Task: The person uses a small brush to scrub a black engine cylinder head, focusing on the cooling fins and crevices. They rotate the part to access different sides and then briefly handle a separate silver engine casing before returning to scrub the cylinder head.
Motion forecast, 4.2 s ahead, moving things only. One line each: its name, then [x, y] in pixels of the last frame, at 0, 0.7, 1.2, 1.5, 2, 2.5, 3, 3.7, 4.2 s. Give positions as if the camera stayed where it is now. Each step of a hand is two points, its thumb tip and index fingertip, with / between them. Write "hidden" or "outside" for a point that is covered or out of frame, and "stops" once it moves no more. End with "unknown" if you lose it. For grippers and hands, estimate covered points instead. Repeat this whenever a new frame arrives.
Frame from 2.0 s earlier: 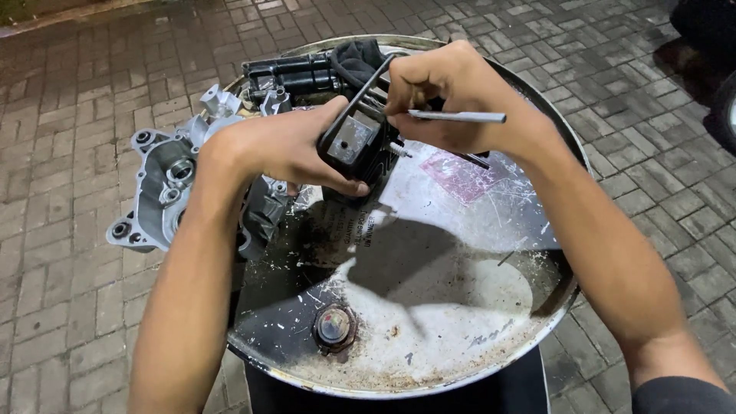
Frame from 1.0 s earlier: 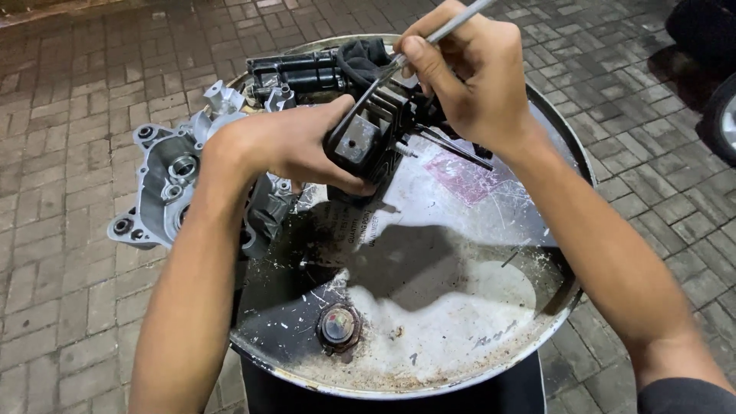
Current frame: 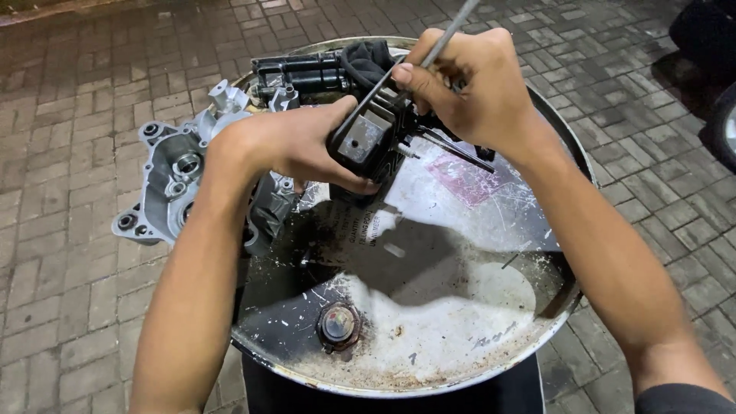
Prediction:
small silver-handled brush: [439, 46] [446, 56] [440, 60] [463, 57] [473, 41] [457, 105] [458, 107] [485, 87] [478, 80]
silver engine casing: [201, 174] [201, 174] [201, 174] [201, 174] [201, 174] [201, 174] [201, 174] [201, 174] [216, 176]
left hand: [371, 192]/[355, 143] [373, 192]/[359, 145] [375, 196]/[355, 148] [362, 166]/[345, 115] [390, 154]/[361, 118] [391, 153]/[368, 120] [391, 154]/[342, 130] [312, 115]/[235, 72] [303, 94]/[243, 61]
right hand: [390, 70]/[407, 89] [393, 76]/[403, 84] [389, 79]/[398, 89] [410, 44]/[393, 52] [416, 51]/[422, 54] [414, 105]/[431, 107] [429, 108]/[423, 112] [432, 63]/[412, 72] [432, 55]/[413, 59]

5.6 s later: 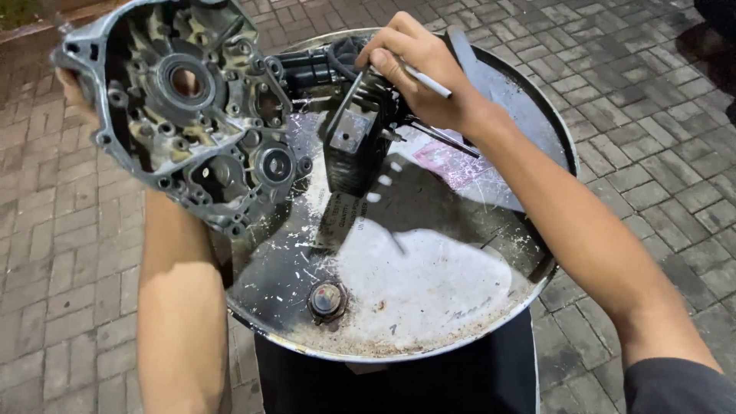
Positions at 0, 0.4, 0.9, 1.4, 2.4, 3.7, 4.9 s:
silver engine casing: [190, 109] [196, 111] [204, 107] [209, 107] [218, 107] [246, 173] [258, 185]
left hand: [101, 84]/[131, 29] [66, 52]/[115, 4] [73, 43]/[107, 64] [65, 40]/[103, 4] [93, 30]/[128, 35] [199, 91]/[203, 106] [320, 44]/[303, 66]

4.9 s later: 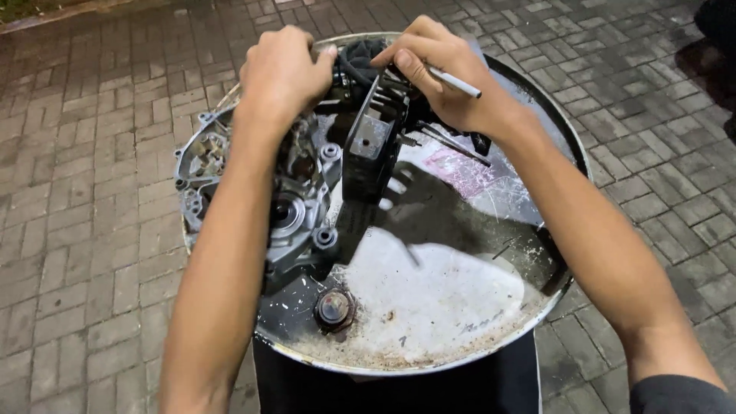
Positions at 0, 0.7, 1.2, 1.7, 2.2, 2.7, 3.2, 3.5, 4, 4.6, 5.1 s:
small silver-handled brush: [443, 76] [476, 53] [441, 104] [438, 113] [436, 122] [435, 117] [435, 122] [430, 135] [465, 87] [462, 85] [477, 70]
black finned cylinder head: [377, 136] [385, 125] [376, 125] [376, 125] [375, 127] [376, 125] [376, 120] [373, 124] [379, 116] stops
left hand: [332, 52]/[314, 74] [383, 146]/[354, 88] [368, 190]/[370, 118] [371, 191]/[372, 113] [366, 192]/[367, 120] [365, 189]/[366, 135] [367, 189]/[360, 139] [365, 188]/[360, 138] [366, 188]/[358, 108] [369, 190]/[355, 104] [378, 185]/[354, 103]
right hand: [398, 59]/[376, 64] [423, 51]/[428, 50] [386, 128]/[395, 130] [382, 132]/[391, 130] [380, 134]/[390, 135] [382, 132]/[393, 133] [372, 141]/[388, 139] [366, 143]/[385, 140] [403, 97]/[414, 95] [402, 94]/[422, 90] [410, 60]/[433, 61]

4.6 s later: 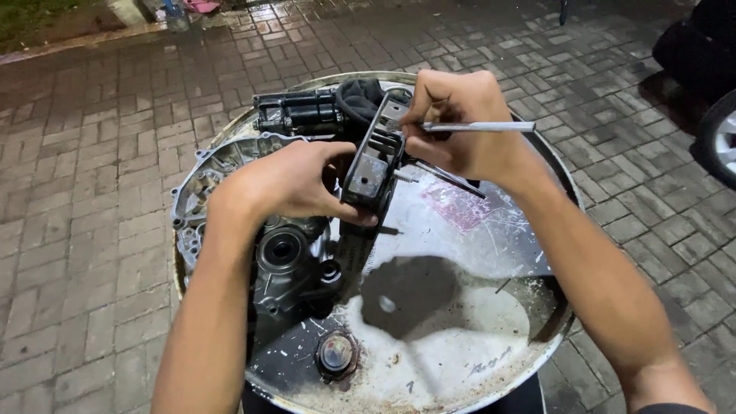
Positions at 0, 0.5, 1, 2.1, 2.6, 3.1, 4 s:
small silver-handled brush: [462, 127] [477, 112] [445, 109] [475, 77] [470, 125] [453, 153] [455, 151]
black finned cylinder head: [379, 159] [383, 158] [376, 160] [394, 183] [389, 190] stops
left hand: [372, 227]/[354, 141] [382, 223]/[353, 140] [371, 201]/[351, 122] [361, 222]/[365, 151] [358, 223]/[361, 148] [360, 224]/[366, 157] [361, 226]/[367, 160]
right hand: [404, 134]/[424, 131] [411, 103]/[434, 104] [410, 97]/[393, 92] [416, 77]/[402, 60] [398, 147]/[420, 136] [404, 169]/[411, 169] [401, 167]/[414, 175]

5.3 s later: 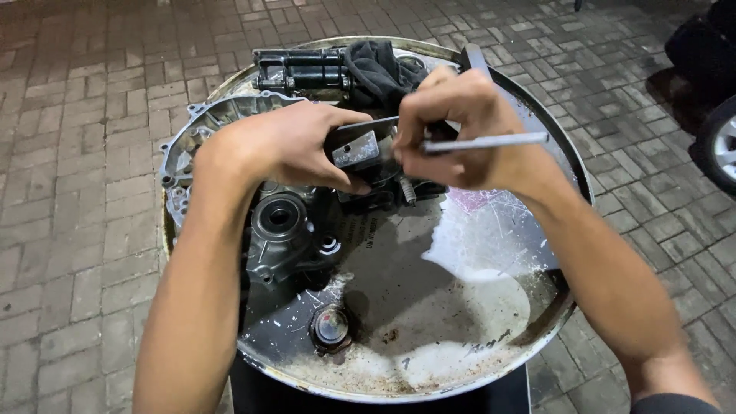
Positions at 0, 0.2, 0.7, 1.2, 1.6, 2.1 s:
small silver-handled brush: [466, 144] [462, 151] [471, 140] [472, 127] [479, 136] [472, 133]
left hand: [364, 197]/[378, 129] [364, 197]/[377, 136] [365, 196]/[379, 134] [366, 198]/[373, 120] [366, 197]/[369, 115] [366, 197]/[372, 120]
right hand: [408, 151]/[414, 158] [404, 151]/[413, 161] [409, 151]/[416, 156] [414, 145]/[422, 155] [420, 147]/[426, 154] [418, 136]/[430, 152]

